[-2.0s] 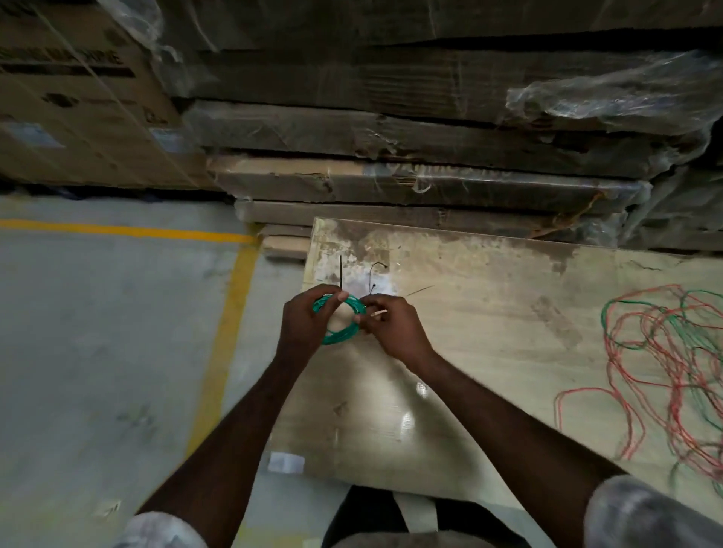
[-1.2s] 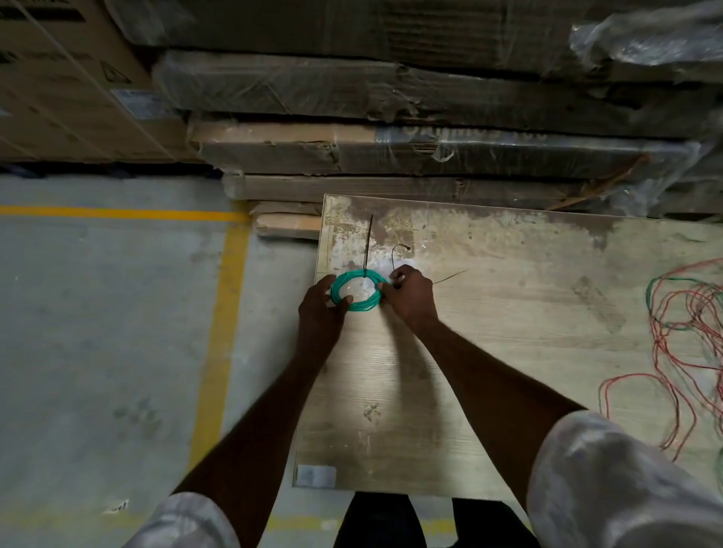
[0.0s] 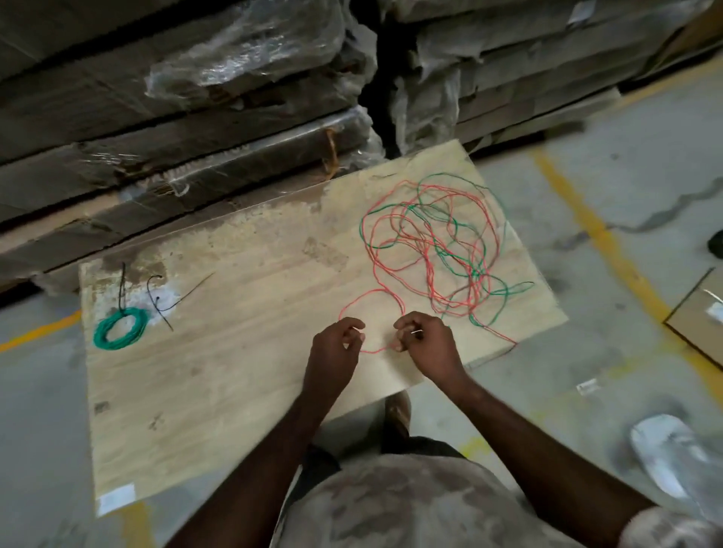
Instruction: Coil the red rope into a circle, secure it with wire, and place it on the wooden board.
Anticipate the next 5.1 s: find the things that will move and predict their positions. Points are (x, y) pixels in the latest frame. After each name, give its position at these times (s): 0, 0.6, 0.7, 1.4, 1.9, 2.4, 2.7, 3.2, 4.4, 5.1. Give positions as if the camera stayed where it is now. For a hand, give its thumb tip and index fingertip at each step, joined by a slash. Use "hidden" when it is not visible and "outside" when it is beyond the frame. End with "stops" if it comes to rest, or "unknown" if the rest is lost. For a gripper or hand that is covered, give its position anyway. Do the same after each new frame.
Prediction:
red rope: (424, 249) (424, 249) (423, 251) (422, 249) (419, 256) (396, 260) (389, 258) (381, 265) (376, 282) (406, 271)
left hand: (357, 338)/(365, 330) (409, 329)/(402, 325) (398, 329)/(400, 331) (377, 307)/(387, 311) (338, 331)/(354, 341) (176, 313)/(219, 295) (67, 233)/(51, 180) (168, 310)/(211, 280) (155, 325)/(204, 324) (58, 210)/(71, 180)
right hand: (412, 337)/(398, 333) (454, 335)/(444, 328) (451, 332)/(443, 326) (430, 307)/(422, 275) (345, 286)/(341, 289) (265, 292)/(244, 303) (162, 345)/(172, 343) (188, 210)/(200, 218) (264, 218)/(265, 231) (224, 331)/(208, 327)

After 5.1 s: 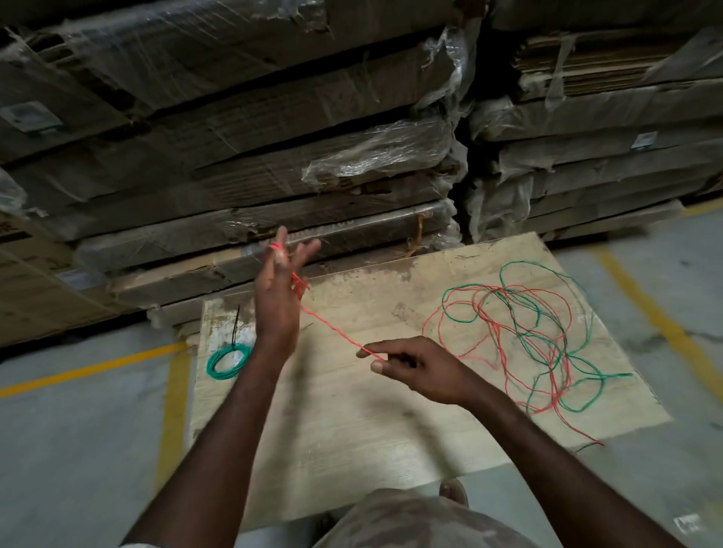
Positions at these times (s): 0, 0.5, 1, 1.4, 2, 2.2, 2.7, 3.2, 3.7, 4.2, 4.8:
red rope: (508, 339) (499, 337) (496, 335) (477, 359) (289, 279) (257, 242) (349, 340) (300, 267) (358, 354) (301, 278) (348, 358)
left hand: (280, 252)/(283, 233) (353, 347)/(386, 344) (274, 251)/(279, 229) (326, 334)/(346, 322) (258, 251)/(284, 222) (239, 223)/(235, 196) (344, 331)/(379, 319) (277, 241)/(287, 217) (364, 344)/(395, 338) (288, 261)/(315, 229) (353, 347)/(381, 363)
right hand: (375, 362)/(361, 357) (392, 288)/(393, 292) (353, 357)/(335, 345) (401, 291)/(398, 297) (362, 326)/(346, 320) (359, 354)/(337, 350) (405, 265)/(400, 276) (360, 364)/(341, 362) (410, 243)/(409, 258) (362, 360)/(350, 366) (418, 258)/(417, 269)

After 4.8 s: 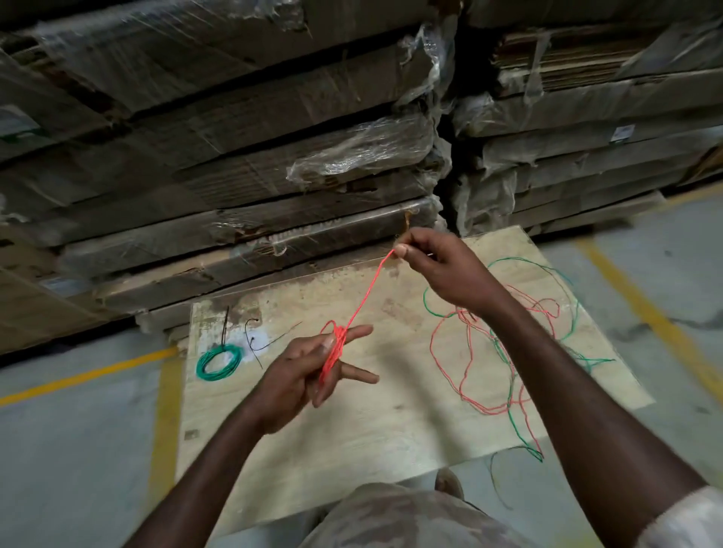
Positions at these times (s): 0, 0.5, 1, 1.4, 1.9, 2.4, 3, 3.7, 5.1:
red rope: (332, 350) (286, 298) (252, 286) (305, 371) (295, 337) (232, 260) (338, 387) (244, 285) (266, 290)
left hand: (337, 339)/(366, 354) (256, 275)/(290, 240) (271, 284)/(279, 260) (309, 367)/(333, 369) (255, 318)/(304, 276) (248, 254)/(256, 229) (341, 371)/(371, 370) (226, 275)/(242, 243) (237, 273)/(269, 237)
right hand: (398, 250)/(398, 260) (360, 323)/(355, 329) (362, 322)/(364, 339) (389, 226)/(389, 244) (359, 320)/(361, 333) (358, 351)/(361, 365) (383, 246)/(385, 261) (346, 366)/(328, 370) (360, 345)/(351, 351)

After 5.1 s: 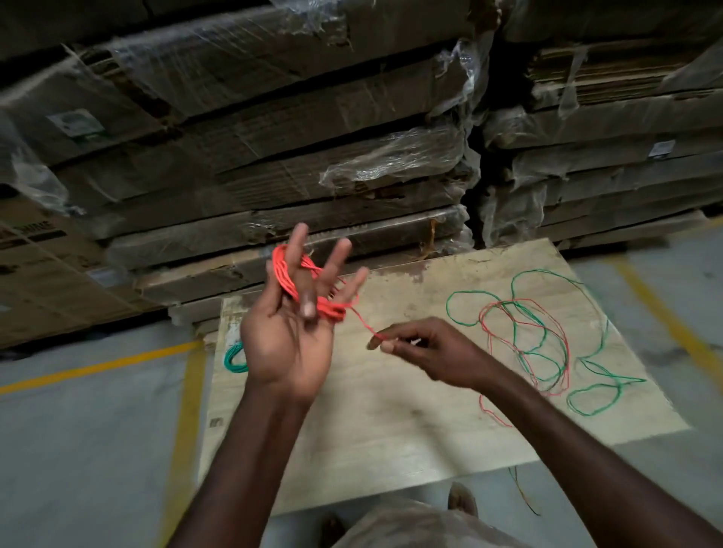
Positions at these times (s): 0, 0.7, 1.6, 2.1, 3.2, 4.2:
red rope: (303, 282) (361, 381) (293, 280) (379, 378) (296, 268) (355, 342)
left hand: (280, 264)/(309, 233) (365, 361)/(397, 356) (273, 267)/(282, 242) (383, 365)/(404, 357) (279, 255)/(300, 234) (331, 324)/(374, 298)
right hand: (387, 341)/(378, 347) (426, 267)/(432, 277) (404, 362)/(387, 360) (454, 286)/(452, 298) (407, 380)/(391, 382) (408, 294)/(411, 307)

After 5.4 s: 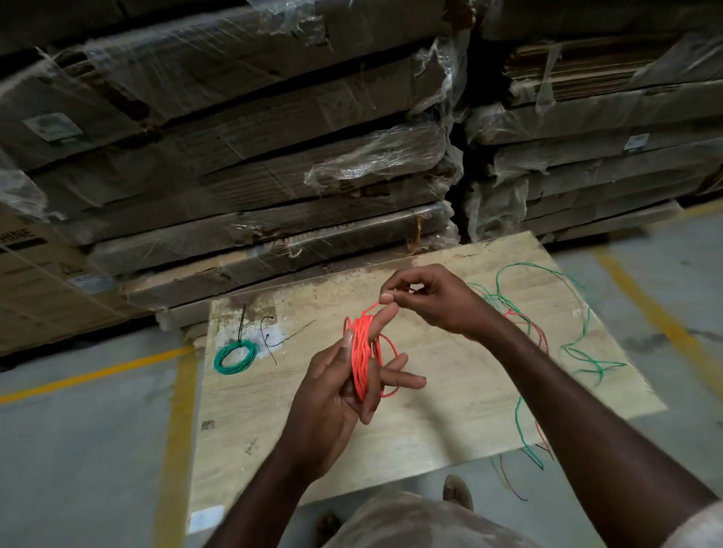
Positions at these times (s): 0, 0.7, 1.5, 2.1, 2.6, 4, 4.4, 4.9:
red rope: (363, 353) (272, 260) (352, 394) (304, 323) (295, 287) (277, 293) (326, 347) (324, 332)
left hand: (351, 340)/(394, 318) (268, 249)/(277, 225) (348, 382)/(383, 365) (276, 307)/(317, 280) (305, 278)/(314, 264) (262, 275)/(282, 257) (333, 339)/(350, 338) (310, 320)/(345, 290)
right hand: (389, 296)/(387, 300) (371, 361)/(359, 374) (419, 252)/(416, 260) (400, 335)/(397, 342) (391, 395)/(371, 393) (372, 385)/(357, 388) (425, 297)/(419, 302) (388, 312)/(389, 317)

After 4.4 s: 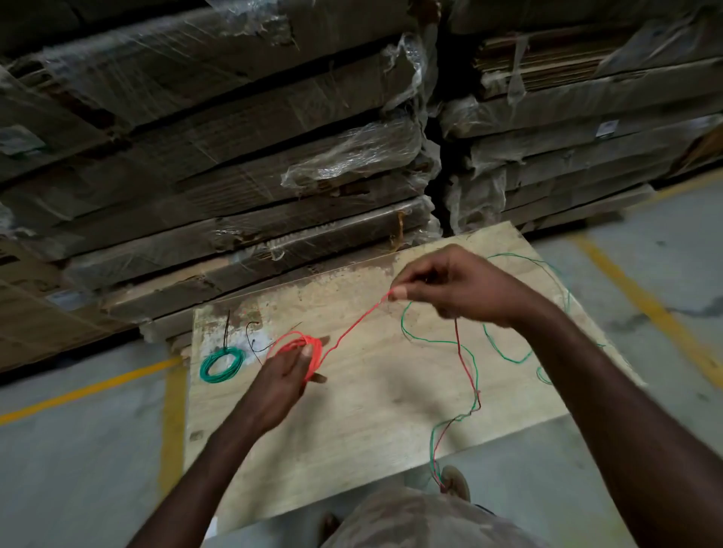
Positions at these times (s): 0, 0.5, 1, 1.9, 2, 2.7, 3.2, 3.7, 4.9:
red rope: (305, 350) (302, 335) (278, 274) (312, 330) (293, 314) (317, 321) (335, 332) (294, 275) (301, 292)
left hand: (313, 341)/(331, 339) (285, 324)/(319, 292) (258, 261)/(282, 237) (291, 315)/(335, 285) (270, 302)/(309, 268) (323, 309)/(344, 308) (316, 313)/(362, 297) (275, 257)/(307, 236) (275, 279)/(312, 247)
right hand: (399, 293)/(393, 299) (368, 311)/(369, 315) (345, 371)/(333, 371) (356, 318)/(361, 336) (354, 333)/(357, 352) (389, 272)/(389, 286) (372, 287)/(382, 305) (355, 353)/(341, 362) (352, 328)/(342, 340)

